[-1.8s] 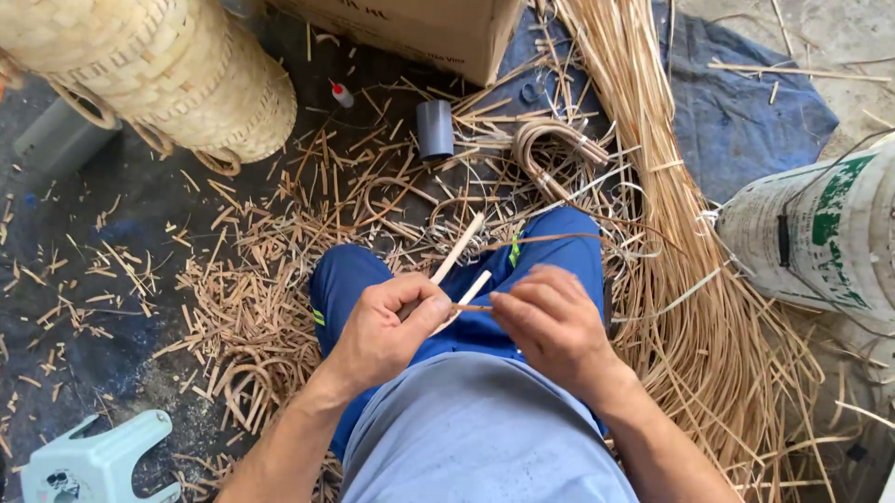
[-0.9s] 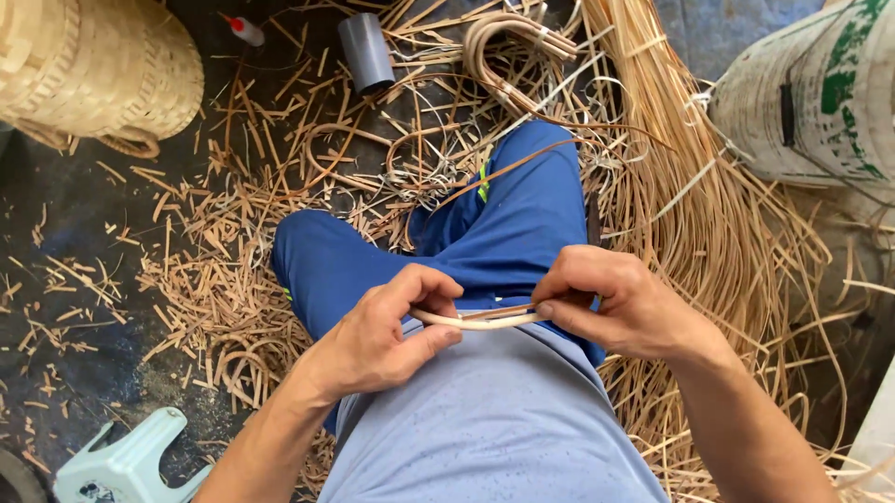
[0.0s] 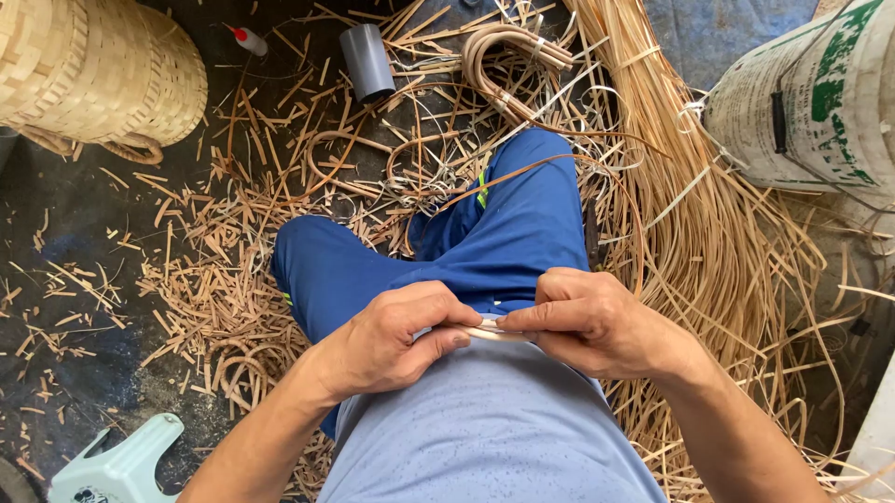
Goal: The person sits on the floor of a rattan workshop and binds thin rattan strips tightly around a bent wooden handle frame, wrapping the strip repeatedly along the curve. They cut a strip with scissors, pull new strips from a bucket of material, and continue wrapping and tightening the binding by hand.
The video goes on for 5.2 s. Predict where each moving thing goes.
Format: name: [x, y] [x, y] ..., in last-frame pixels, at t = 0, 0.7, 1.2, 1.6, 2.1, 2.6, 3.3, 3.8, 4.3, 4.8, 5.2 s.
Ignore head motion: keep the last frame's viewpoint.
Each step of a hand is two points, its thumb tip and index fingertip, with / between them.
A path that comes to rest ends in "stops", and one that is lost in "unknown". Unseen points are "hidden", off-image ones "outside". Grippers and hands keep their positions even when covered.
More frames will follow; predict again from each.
U-shaped pale wooden handle frame: [485, 331] [502, 301] [510, 287] [506, 276] [508, 255] [503, 238] [502, 243] [513, 272] [513, 265] [493, 232] [486, 230]
long thin brown rattan strip: [506, 327] [551, 267] [547, 263] [528, 288] [512, 294] [509, 284] [538, 316] [571, 283] [539, 209] [543, 197] [528, 306]
left hand: [462, 342]/[473, 323] [468, 315]/[469, 297] [475, 308]/[475, 291] [489, 297]/[494, 279] [491, 268]/[491, 252] [486, 246]/[489, 240] [484, 250]/[486, 242] [499, 280]/[501, 273] [490, 274]/[493, 267] [480, 234]/[483, 233] [475, 231]/[476, 231]
right hand: [531, 336]/[502, 323] [575, 261]/[572, 248] [571, 267]/[566, 253] [535, 301]/[523, 295] [510, 295]/[499, 288] [504, 294]/[503, 293] [512, 281]/[501, 263] [497, 251]/[510, 263] [549, 233]/[556, 244] [514, 270]/[515, 246] [524, 263]/[509, 238]

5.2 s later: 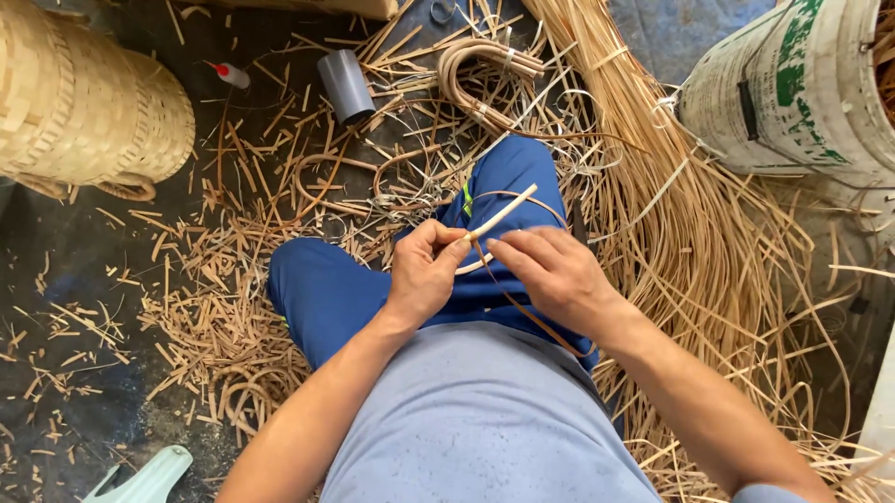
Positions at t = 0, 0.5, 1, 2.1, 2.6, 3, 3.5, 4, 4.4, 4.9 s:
U-shaped pale wooden handle frame: [475, 238] [488, 246] [493, 258] [484, 231] [485, 263] [464, 259] [479, 260] [490, 284] [496, 285] [499, 286]
long thin brown rattan strip: [520, 307] [516, 200] [498, 203] [475, 234] [519, 200] [518, 246] [526, 247] [524, 277] [467, 245] [468, 242]
left hand: [465, 240]/[467, 240] [477, 250]/[479, 250] [481, 267]/[481, 255] [467, 237]/[470, 231] [463, 261]/[469, 253] [453, 265]/[457, 257] [467, 268]/[472, 263] [484, 291]/[489, 282] [484, 288]/[482, 269] [476, 286]/[484, 275]
right hand: [511, 266]/[494, 243] [482, 276]/[482, 263] [481, 231]/[491, 239] [450, 313]/[464, 280] [642, 157]/[647, 162] [674, 178]/[691, 151] [482, 309]/[467, 296] [484, 268]/[487, 258] [482, 254]/[487, 258] [481, 263]/[493, 262]

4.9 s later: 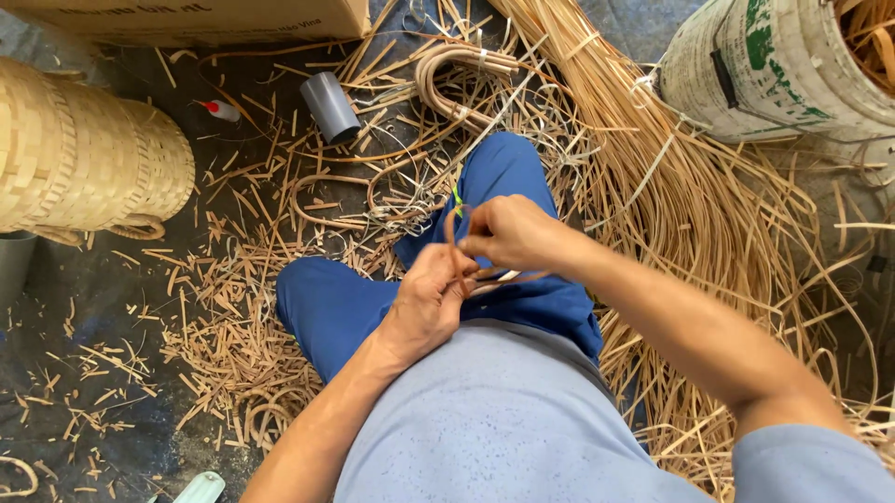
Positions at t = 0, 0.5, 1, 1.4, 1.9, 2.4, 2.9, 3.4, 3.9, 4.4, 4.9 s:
U-shaped pale wooden handle frame: [487, 277] [478, 253] [469, 266] [489, 296] [501, 287] [515, 284] [497, 276] [499, 276] [490, 277] [496, 304] [505, 291]
long thin brown rattan strip: [453, 238] [512, 195] [519, 295] [556, 202] [563, 305] [583, 287] [570, 231] [514, 220] [527, 302] [613, 247] [560, 294]
left hand: [464, 279]/[471, 268] [464, 264]/[467, 258] [463, 269]/[464, 263] [485, 290]/[485, 288] [486, 292]/[483, 286] [495, 296]/[502, 282] [484, 287]/[486, 274] [484, 289]/[485, 283] [483, 284]/[482, 278] [491, 299]/[489, 297] [493, 297]/[486, 293]
right hand: [469, 258]/[482, 256] [521, 242]/[520, 237] [546, 240]/[532, 227] [487, 285]/[481, 277] [486, 265]/[496, 273] [502, 250]/[515, 272] [595, 226]/[553, 224] [575, 248]/[574, 225] [563, 264]/[546, 242] [496, 295]/[486, 290] [491, 261]/[501, 274]

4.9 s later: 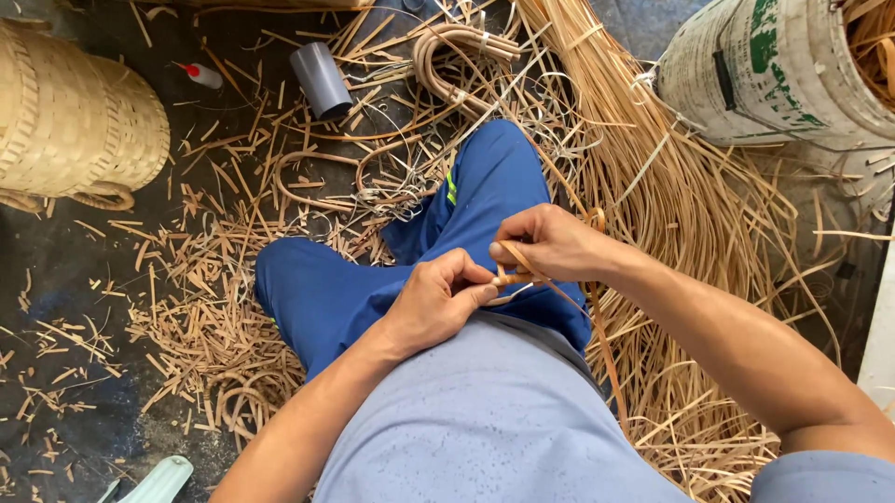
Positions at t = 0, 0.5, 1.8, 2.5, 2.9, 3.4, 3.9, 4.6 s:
U-shaped pale wooden handle frame: [503, 285] [506, 292] [491, 265] [495, 313] [502, 303] [497, 277] [507, 282] [485, 292]
long thin brown rattan strip: [559, 291] [547, 274] [559, 261] [532, 375] [506, 198] [484, 218] [703, 245] [552, 370]
left hand: [491, 291]/[484, 286] [491, 283]/[497, 274] [478, 273]/[483, 268] [493, 293]/[497, 286] [497, 287]/[496, 272] [489, 282]/[498, 270] [485, 288]/[491, 282] [485, 280]/[488, 275]
right hand: [490, 253]/[500, 267] [511, 260]/[512, 262] [708, 179]/[721, 188] [500, 301]/[489, 286] [495, 253]/[507, 270] [509, 270]/[518, 253] [779, 240]/[779, 236] [505, 315]/[487, 297]

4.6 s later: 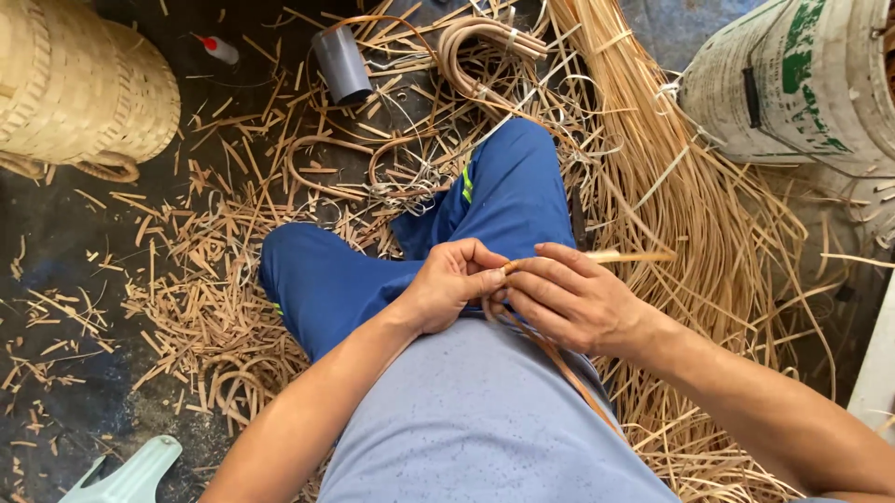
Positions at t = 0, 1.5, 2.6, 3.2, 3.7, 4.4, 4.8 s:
U-shaped pale wooden handle frame: [501, 286] [475, 252] [446, 240] [428, 236] [438, 241] [457, 228] [492, 261]
long thin brown rattan strip: [566, 369] [464, 169] [583, 176] [610, 157] [591, 196] [449, 160] [635, 290]
left hand: [502, 274]/[505, 269] [467, 261]/[462, 254] [424, 245]/[428, 234] [403, 245]/[409, 235] [418, 247]/[425, 237] [446, 243]/[447, 233] [492, 303]/[504, 275]
right hand: [523, 311]/[507, 291] [461, 223]/[461, 227] [635, 165]/[645, 147] [787, 111]/[776, 116] [758, 192]/[752, 187] [477, 266]/[474, 239] [508, 289]/[514, 289]

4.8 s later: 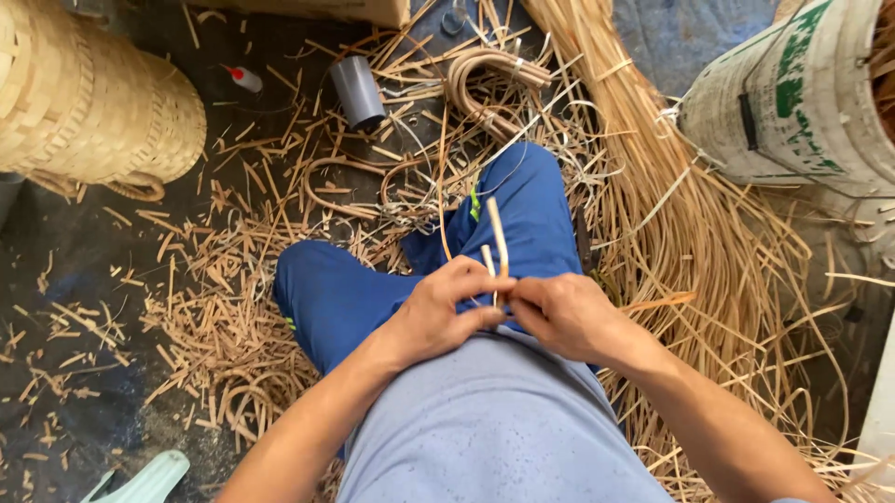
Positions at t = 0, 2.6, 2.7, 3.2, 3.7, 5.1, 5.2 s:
U-shaped pale wooden handle frame: [496, 277] [425, 222] [456, 245] [463, 270] [445, 258] [472, 262] [479, 331]
long thin brown rattan strip: [636, 306] [512, 278] [490, 297] [514, 289] [501, 303] [512, 281] [614, 242]
left hand: [496, 317]/[508, 289] [429, 272]/[425, 253] [437, 285]/[437, 265] [423, 284]/[430, 270] [411, 275]/[403, 254] [433, 275]/[430, 260] [430, 275]/[428, 257]

